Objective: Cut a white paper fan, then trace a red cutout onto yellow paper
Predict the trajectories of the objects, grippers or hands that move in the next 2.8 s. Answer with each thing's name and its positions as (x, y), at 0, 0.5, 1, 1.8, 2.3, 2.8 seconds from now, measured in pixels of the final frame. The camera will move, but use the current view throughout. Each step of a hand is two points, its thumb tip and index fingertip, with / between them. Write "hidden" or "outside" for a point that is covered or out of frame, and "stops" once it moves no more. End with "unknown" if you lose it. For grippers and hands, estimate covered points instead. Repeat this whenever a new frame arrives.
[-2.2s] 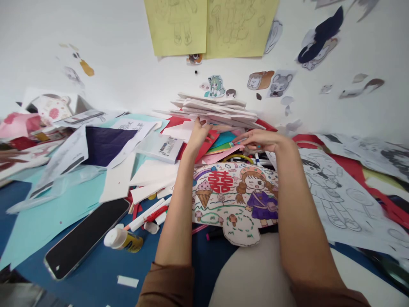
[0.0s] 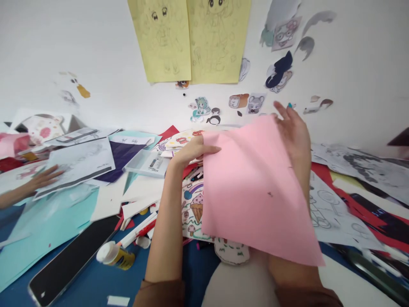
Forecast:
pink paper sheet: (256, 189) (208, 139) (204, 139) (202, 132) (202, 138) (203, 139)
stack of white paper fans: (182, 142) (182, 142) (182, 142) (204, 141) (209, 152) (208, 155)
left hand: (221, 150)/(217, 150) (176, 139)/(177, 137) (188, 141)/(192, 156) (204, 159)/(206, 152) (213, 163)/(207, 170) (208, 169)/(202, 175)

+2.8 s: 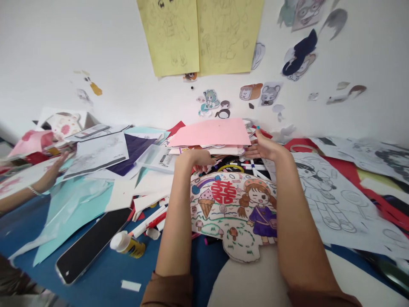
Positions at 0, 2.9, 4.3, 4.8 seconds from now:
pink paper sheet: (211, 134) (204, 127) (219, 114) (211, 112)
stack of white paper fans: (216, 150) (198, 143) (203, 126) (204, 124)
left hand: (216, 164)/(210, 171) (259, 139)/(253, 151) (194, 140)/(192, 136) unknown
right hand: (255, 128)/(243, 143) (205, 144)/(204, 134) (194, 135)/(183, 120) (220, 157)/(212, 149)

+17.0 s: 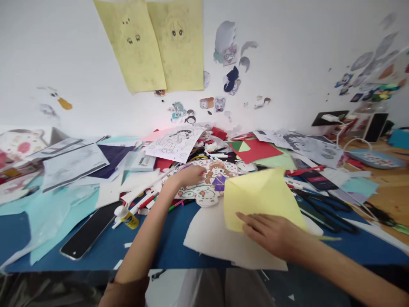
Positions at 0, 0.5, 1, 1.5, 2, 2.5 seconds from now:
paper fan with colorful girl drawing: hidden (204, 174) (211, 167) (200, 175) stops
yellow paper sheet: (262, 201) (280, 223) (266, 253) (266, 246) (237, 249) (237, 242)
right hand: (253, 227)/(244, 228) (288, 280)/(263, 264) outside (348, 298)/(337, 292) (319, 246)/(307, 229) (294, 265)/(285, 234)

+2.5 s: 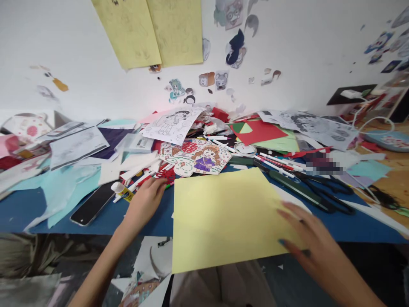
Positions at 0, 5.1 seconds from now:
yellow paper sheet: (227, 217) (230, 207)
red double-happiness cutout: (163, 177) (247, 205)
left hand: (166, 188)/(166, 184) (194, 193)/(195, 179)
right hand: (280, 239)/(275, 212) (232, 241)/(234, 208)

